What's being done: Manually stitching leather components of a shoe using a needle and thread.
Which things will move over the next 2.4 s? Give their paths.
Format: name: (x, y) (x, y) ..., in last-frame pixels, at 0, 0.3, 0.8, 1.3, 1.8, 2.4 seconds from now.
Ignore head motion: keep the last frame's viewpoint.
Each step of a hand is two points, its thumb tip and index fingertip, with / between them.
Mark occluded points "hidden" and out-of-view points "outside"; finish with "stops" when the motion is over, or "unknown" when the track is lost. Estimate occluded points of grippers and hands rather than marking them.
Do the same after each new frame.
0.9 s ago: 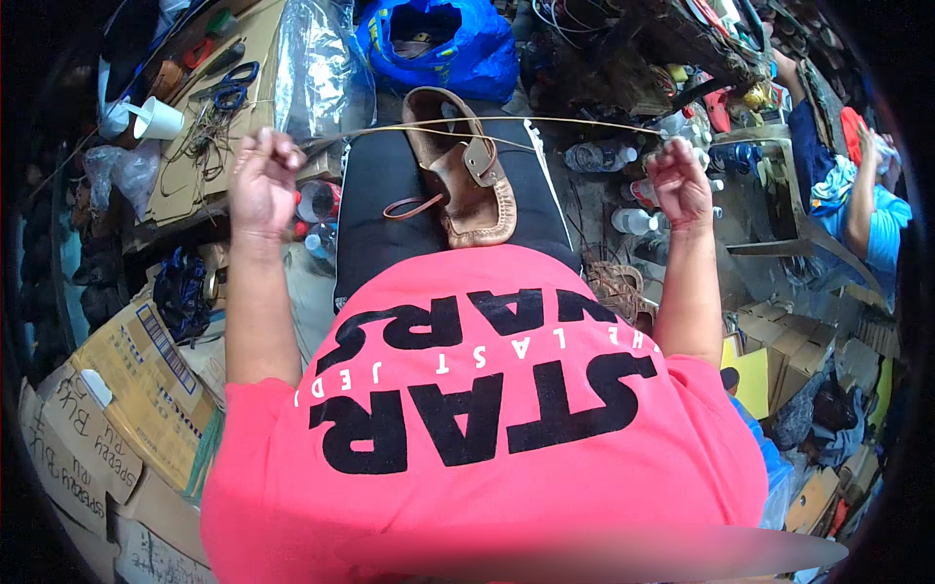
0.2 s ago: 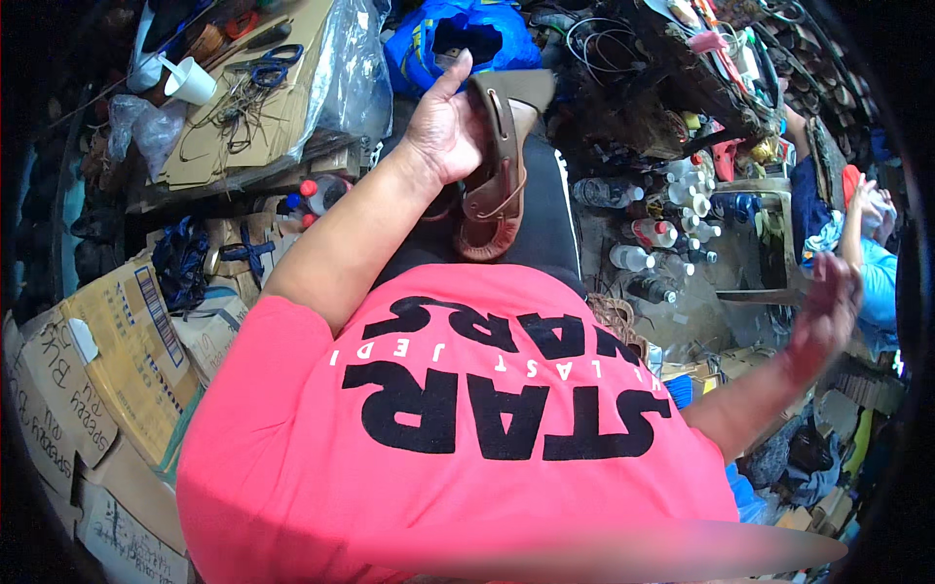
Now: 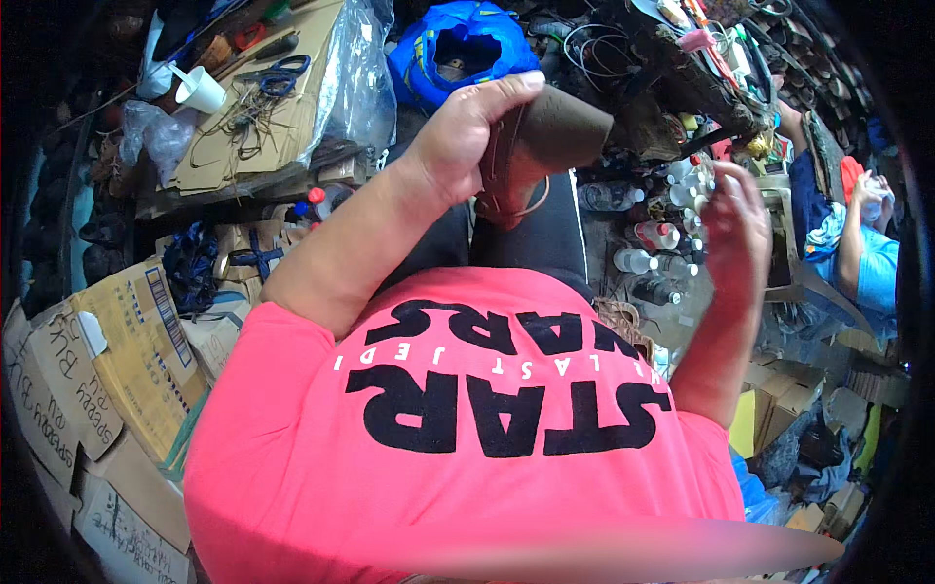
brown leather shoe upper: (529, 146) (493, 126) (460, 146) (461, 145) (543, 156) (586, 187)
tan stitching thread with needles: (565, 132) (584, 127) hidden hidden hidden (634, 278)
left hand: (528, 76)/(565, 98) (526, 184)/(532, 169) (481, 161)/(514, 151) (487, 147)/(514, 151) (547, 174)/(575, 163) (597, 129)/(636, 147)
right hand: (739, 190)/(725, 174) (573, 180)/(577, 178) (497, 187)/(529, 189) (517, 190)/(537, 183) (579, 191)/(564, 182) (627, 200)/(614, 152)

